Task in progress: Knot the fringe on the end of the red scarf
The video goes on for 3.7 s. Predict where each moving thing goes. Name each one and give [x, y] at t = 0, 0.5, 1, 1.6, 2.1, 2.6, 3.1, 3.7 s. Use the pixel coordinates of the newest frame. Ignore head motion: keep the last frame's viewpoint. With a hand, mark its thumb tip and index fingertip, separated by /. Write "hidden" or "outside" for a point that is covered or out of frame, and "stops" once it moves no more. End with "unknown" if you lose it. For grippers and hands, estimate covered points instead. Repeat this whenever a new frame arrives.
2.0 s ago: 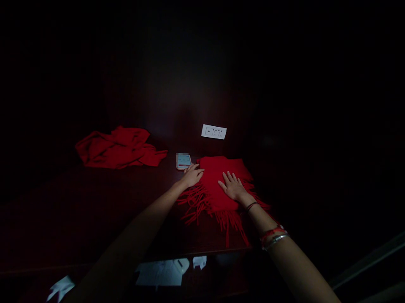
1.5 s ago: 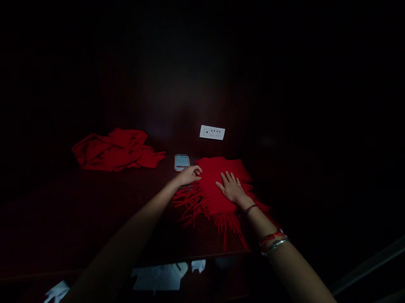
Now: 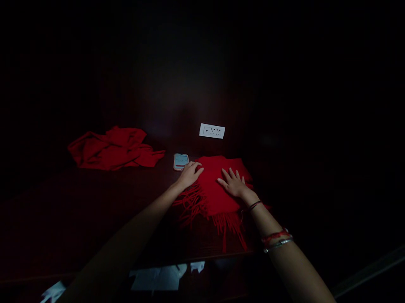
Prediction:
red fringed scarf: [216, 191] [216, 191] [220, 191] [223, 193] [212, 163] [157, 139] [136, 200] [134, 200]
left hand: [202, 170]/[203, 166] [214, 187]/[220, 178] [215, 177]/[213, 173] [224, 176]/[221, 171] [215, 141]/[213, 133] [144, 130]/[150, 125] [106, 208]/[118, 197] [104, 199]/[116, 187]
right hand: [217, 180]/[223, 171] [225, 187]/[232, 178] [232, 182]/[235, 180] [233, 179]/[221, 165] [231, 148]/[229, 141] [171, 133]/[170, 133] [153, 193]/[159, 188] [154, 180]/[158, 179]

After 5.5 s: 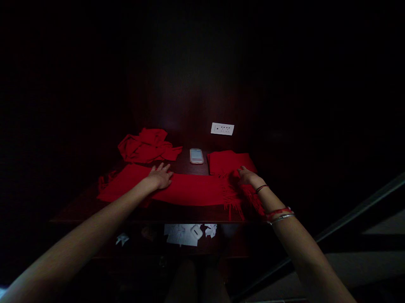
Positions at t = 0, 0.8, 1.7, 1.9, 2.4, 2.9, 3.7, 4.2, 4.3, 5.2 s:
red fringed scarf: [174, 188] [162, 188] stops
left hand: [171, 181]/[173, 173] [195, 183]/[194, 176] unknown
right hand: [236, 183]/[231, 172] [244, 173]/[242, 176] [241, 172]/[239, 175] [215, 179]/[210, 175] [241, 173]/[240, 176] [214, 191]/[209, 194] [216, 200]/[209, 201] [237, 191]/[230, 194] [247, 190]/[242, 194] [246, 200]/[239, 206]

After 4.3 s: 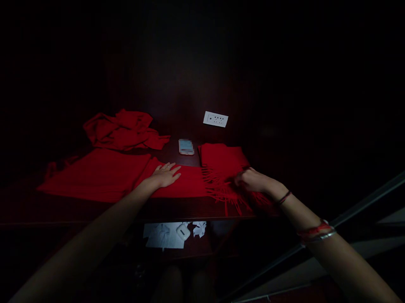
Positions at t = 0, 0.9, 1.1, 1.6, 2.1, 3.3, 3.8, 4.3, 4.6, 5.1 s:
red fringed scarf: [142, 178] [142, 178] [142, 178] [142, 178] [142, 178] [142, 178] [142, 178] [142, 178] [134, 177] [134, 179]
right hand: [243, 182]/[238, 187] [244, 193]/[236, 199] [219, 179]/[211, 177] [236, 176]/[233, 179] [206, 177]/[201, 178] [209, 176]/[205, 174] [206, 163]/[202, 165] [126, 181]/[126, 165] [126, 183]/[128, 166] [134, 182]/[141, 169]

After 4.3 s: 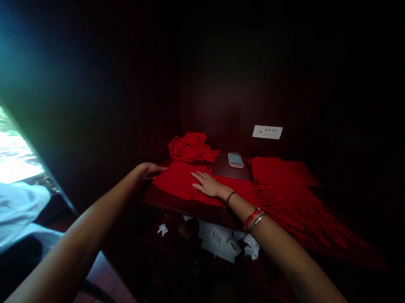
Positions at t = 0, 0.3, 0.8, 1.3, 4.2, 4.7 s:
left hand: [172, 172]/[165, 174] [173, 174]/[170, 173] [168, 166]/[162, 161] [222, 183]/[218, 175] [169, 168]/[165, 170] [212, 177]/[211, 166]
right hand: [194, 186]/[193, 174] [194, 187]/[194, 175] [198, 187]/[201, 177] [221, 173]/[216, 173] [244, 196]/[242, 185] [289, 188]/[284, 186]

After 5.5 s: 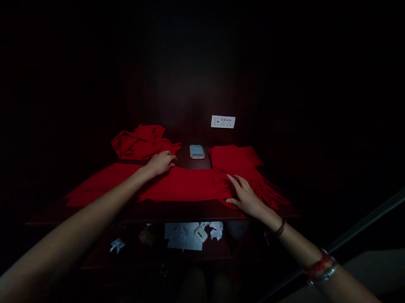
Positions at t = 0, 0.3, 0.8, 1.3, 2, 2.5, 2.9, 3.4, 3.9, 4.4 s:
red fringed scarf: [161, 185] [159, 184] [158, 184] [156, 183] [160, 184] [154, 180] [149, 182] [143, 184] [148, 184] [154, 184]
left hand: [178, 166]/[178, 164] [197, 192]/[199, 192] [185, 168]/[185, 171] [186, 170]/[187, 174] [183, 187]/[181, 178] unknown
right hand: [228, 199]/[228, 176] [224, 202]/[224, 199] [209, 189]/[212, 174] [196, 176]/[199, 169] [226, 180]/[219, 179] [230, 159]/[226, 158] [240, 166]/[238, 164] [253, 169]/[242, 163] [229, 171]/[230, 170] [227, 166]/[228, 165]

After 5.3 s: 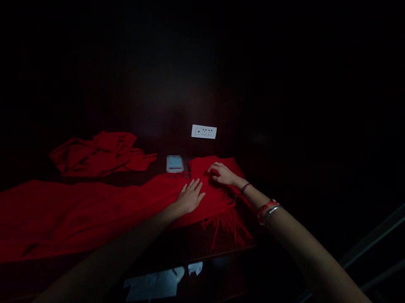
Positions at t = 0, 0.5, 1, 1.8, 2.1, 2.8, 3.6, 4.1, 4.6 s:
right hand: [215, 177]/[210, 173] [231, 175]/[230, 177] [216, 181]/[210, 175] [228, 171]/[224, 167] [218, 196]/[211, 194] [222, 192]/[217, 192] [237, 195]/[235, 198] [229, 211]/[222, 207] [244, 192]/[239, 194]

